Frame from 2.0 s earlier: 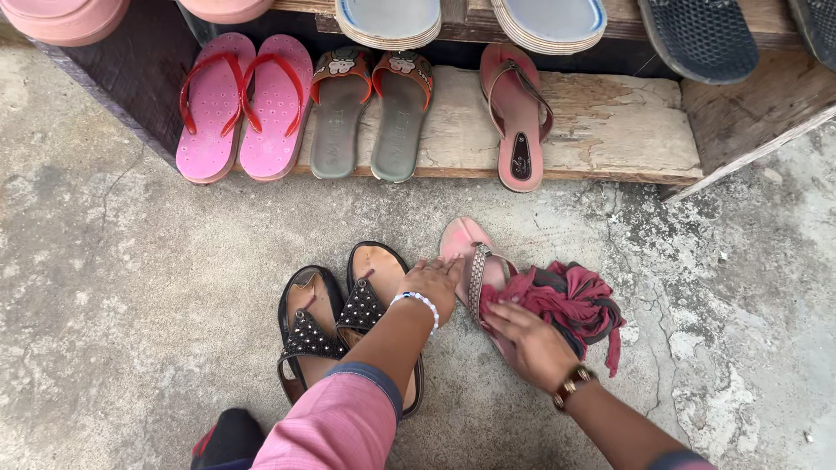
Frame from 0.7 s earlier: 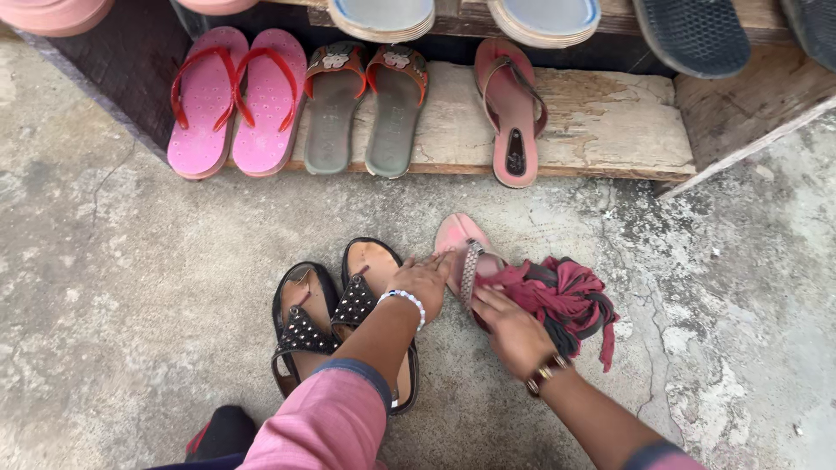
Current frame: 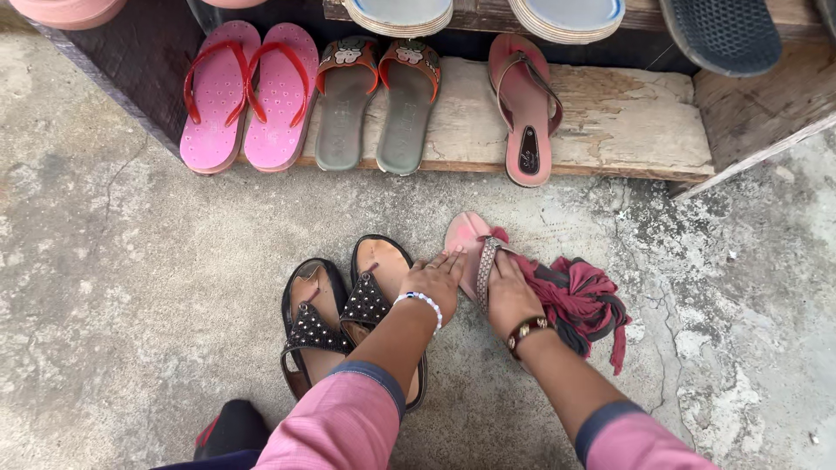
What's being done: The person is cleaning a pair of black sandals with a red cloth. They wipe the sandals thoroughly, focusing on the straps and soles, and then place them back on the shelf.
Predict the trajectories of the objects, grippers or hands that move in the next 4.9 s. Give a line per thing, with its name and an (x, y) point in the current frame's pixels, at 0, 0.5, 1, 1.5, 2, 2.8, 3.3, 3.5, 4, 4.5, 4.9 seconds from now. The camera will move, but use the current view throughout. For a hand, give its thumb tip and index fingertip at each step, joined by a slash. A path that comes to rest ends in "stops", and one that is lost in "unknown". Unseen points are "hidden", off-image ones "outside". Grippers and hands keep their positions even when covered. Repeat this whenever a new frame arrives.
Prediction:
pink thong sandal with jeweled strap and black sole: (485, 277) (483, 279) (482, 278) (481, 279) (488, 284) (484, 274) (486, 274) (490, 292) (484, 301) (486, 306) (476, 293)
left hand: (447, 285)/(461, 251) (447, 286)/(460, 251) (445, 289)/(457, 252) (446, 289)/(458, 253) (470, 270)/(464, 257) (470, 262)/(470, 262) (479, 260)/(471, 254) (480, 264)/(469, 265) (469, 275)/(465, 285) (467, 277)/(461, 283) (476, 291)/(460, 280)
right hand: (502, 293)/(492, 256) (499, 292)/(485, 265) (499, 318)/(484, 288) (512, 338)/(487, 302) (517, 317)/(510, 294) (483, 285)/(483, 264) (488, 295)/(484, 272) (512, 349)/(502, 335) (505, 290)/(511, 283) (529, 341)/(518, 331) (493, 330)/(488, 308)

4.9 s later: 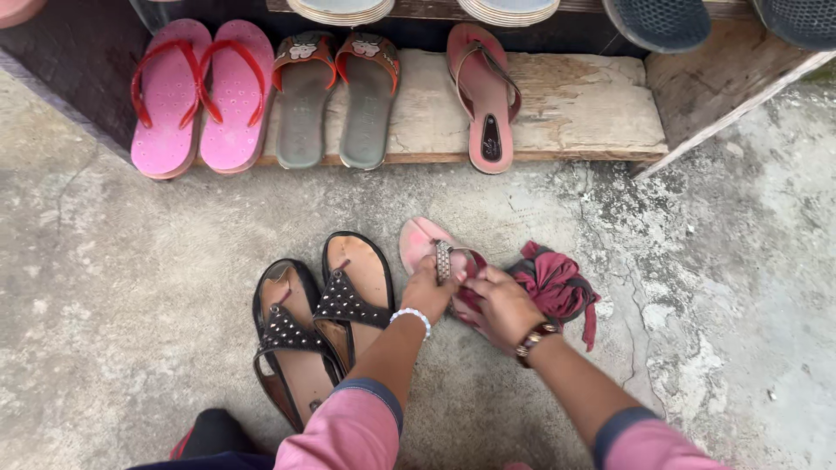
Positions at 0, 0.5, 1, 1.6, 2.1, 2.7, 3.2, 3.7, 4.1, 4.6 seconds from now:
pink thong sandal with jeweled strap and black sole: (457, 277) (462, 277) (468, 281) (465, 278) (472, 274) (549, 270) (524, 274) (523, 240) (528, 241) (519, 243)
dark red and black cloth: (546, 283) (547, 285) (547, 285) (551, 288) (559, 288) (583, 322) (594, 302) (531, 302) (538, 303) (534, 312)
left hand: (457, 274)/(441, 265) (461, 281)/(439, 257) (458, 283)/(434, 256) (460, 288)/(434, 258) (456, 265)/(452, 261) (559, 291)/(549, 251) (530, 259)/(517, 218) (520, 262)/(513, 223) (533, 261)/(523, 222) (530, 260)/(527, 223)
right hand: (474, 311)/(469, 290) (490, 321)/(478, 307) (523, 346)/(505, 342) (496, 322)/(486, 303) (530, 333)/(525, 314) (576, 273)/(570, 251) (623, 227)/(633, 195) (553, 214)/(548, 181) (570, 211)/(574, 184) (571, 221)/(572, 203)

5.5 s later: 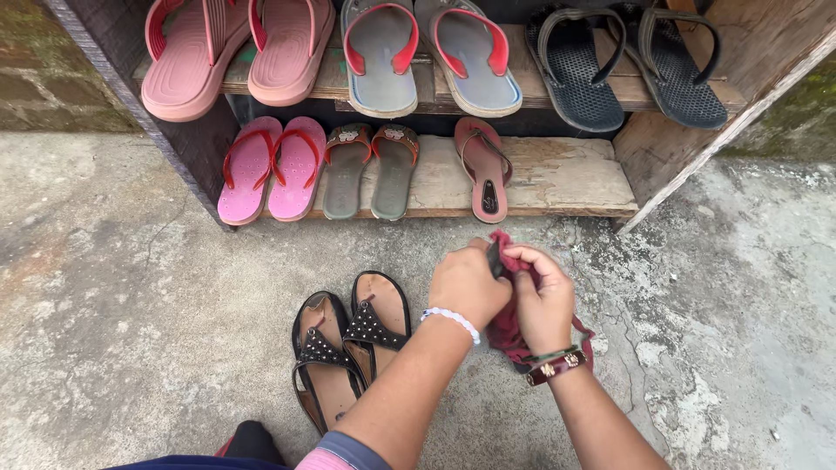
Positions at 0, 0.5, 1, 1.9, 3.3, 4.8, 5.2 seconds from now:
pink thong sandal with jeweled strap and black sole: (496, 264) (470, 275) (471, 274) (466, 276) (516, 276) (574, 198) (626, 182)
dark red and black cloth: (512, 311) (491, 303) (484, 308) (484, 309) (523, 321) (547, 271) (563, 256)
left hand: (500, 279)/(485, 260) (478, 286)/(468, 254) (475, 287)/(464, 251) (472, 289)/(468, 265) (504, 300)/(507, 270) (561, 238)/(564, 188) (586, 221)/(597, 166)
right hand: (518, 269)/(507, 255) (499, 277)/(494, 259) (495, 278)/(491, 264) (493, 279)/(490, 264) (561, 248)/(559, 236) (621, 163)/(630, 151) (683, 150)/(676, 154)

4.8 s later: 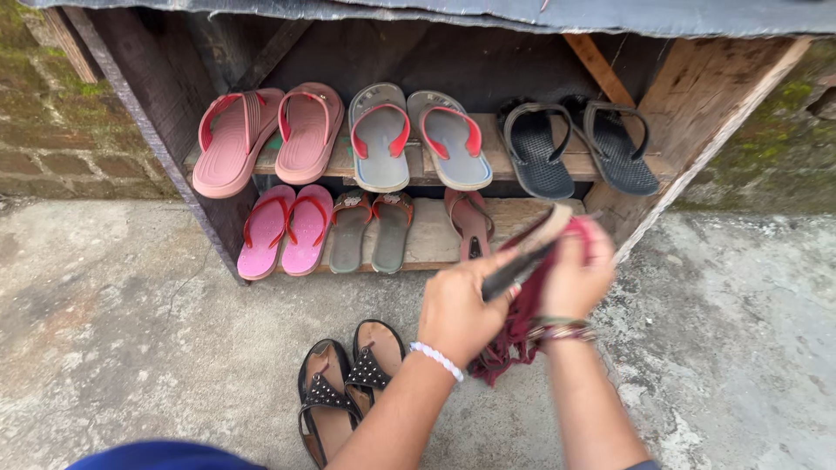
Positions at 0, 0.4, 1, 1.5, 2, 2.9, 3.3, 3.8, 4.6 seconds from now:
pink thong sandal with jeweled strap and black sole: (522, 258) (556, 247) (537, 256) (515, 255) (513, 268) (486, 278) (487, 280) (484, 279) (463, 269)
dark red and black cloth: (519, 317) (533, 305) (529, 333) (518, 324) (541, 313) (513, 296) (508, 303) (512, 299) (478, 314)
left hand: (515, 288)/(515, 252) (530, 275)/(535, 236) (516, 279)/(516, 243) (491, 284)/(492, 248) (464, 306)/(455, 256) (494, 287)/(506, 247) (500, 290)/(513, 250) (491, 288)/(511, 255) (476, 276)/(487, 245)
right hand: (569, 230)/(575, 221) (615, 219)/(612, 222) (563, 253)/(565, 252) (559, 240)/(562, 241) (597, 217)/(586, 210) (556, 214)/(554, 215) (569, 217)/(569, 220) (569, 218)/(568, 218) (498, 250)/(499, 240)

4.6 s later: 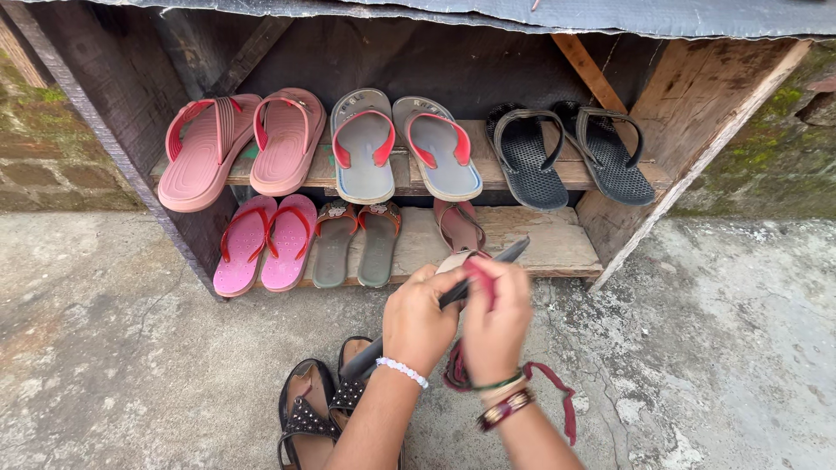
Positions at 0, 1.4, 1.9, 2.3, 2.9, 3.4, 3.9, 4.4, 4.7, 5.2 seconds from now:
pink thong sandal with jeweled strap and black sole: (448, 296) (460, 294) (441, 303) (435, 318) (462, 308) (468, 302) (458, 294) (445, 299) (445, 317) (441, 322)
dark red and black cloth: (465, 346) (483, 326) (484, 324) (477, 331) (485, 326) (482, 338) (467, 337) (486, 342) (477, 363) (481, 365)
left hand: (463, 303)/(474, 270) (460, 296)/(468, 273) (456, 289)/(470, 281) (458, 297)/(468, 281) (477, 306)/(478, 287) (471, 301)/(467, 268) (462, 295)/(464, 282) (449, 297)/(440, 280) (451, 320)/(445, 301) (445, 321)/(438, 295)
right hand: (485, 277)/(486, 265) (507, 248)/(504, 239) (519, 249)/(522, 243) (496, 256)/(492, 252) (514, 250)/(511, 241) (505, 260)/(491, 248) (490, 273)/(482, 259) (534, 283)/(527, 273) (528, 331)/(523, 312) (482, 366)/(488, 357)

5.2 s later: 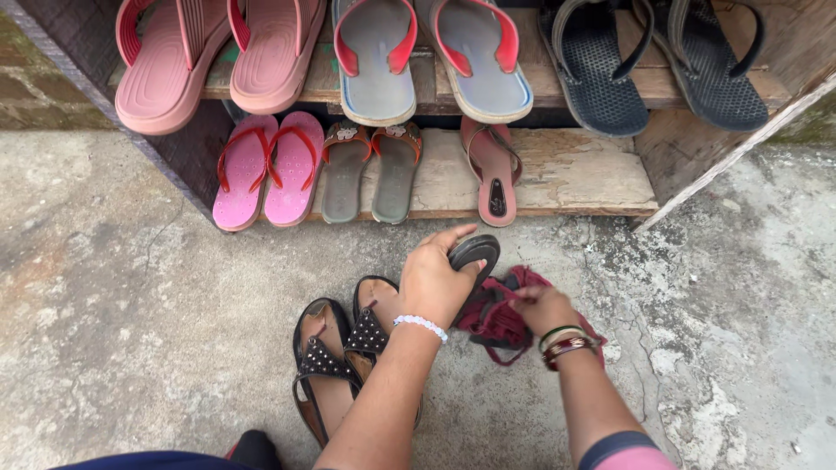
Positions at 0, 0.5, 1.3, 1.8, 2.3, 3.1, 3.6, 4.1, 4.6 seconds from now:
pink thong sandal with jeweled strap and black sole: (473, 265) (476, 255) (468, 263) (458, 288) (480, 262) (489, 260) (496, 253) (489, 253) (483, 255)
dark red and black cloth: (515, 311) (510, 264) (479, 320) (481, 323) (507, 302) (541, 297) (554, 294) (576, 314) (602, 339)
left hand: (477, 265)/(471, 232) (485, 256)/(481, 245) (472, 273)/(467, 262) (462, 280)/(458, 256) (492, 267)/(492, 248) (506, 265)/(508, 240) (518, 260)/(519, 229) (513, 261)/(518, 229) (507, 257)/(507, 232)
right hand: (512, 304)/(519, 295) (498, 247)/(500, 239) (502, 237)/(490, 227) (488, 257)/(479, 250) (513, 233)/(510, 224) (521, 238)/(514, 231) (541, 223)/(533, 216) (532, 235)/(529, 225) (525, 230)/(521, 221)

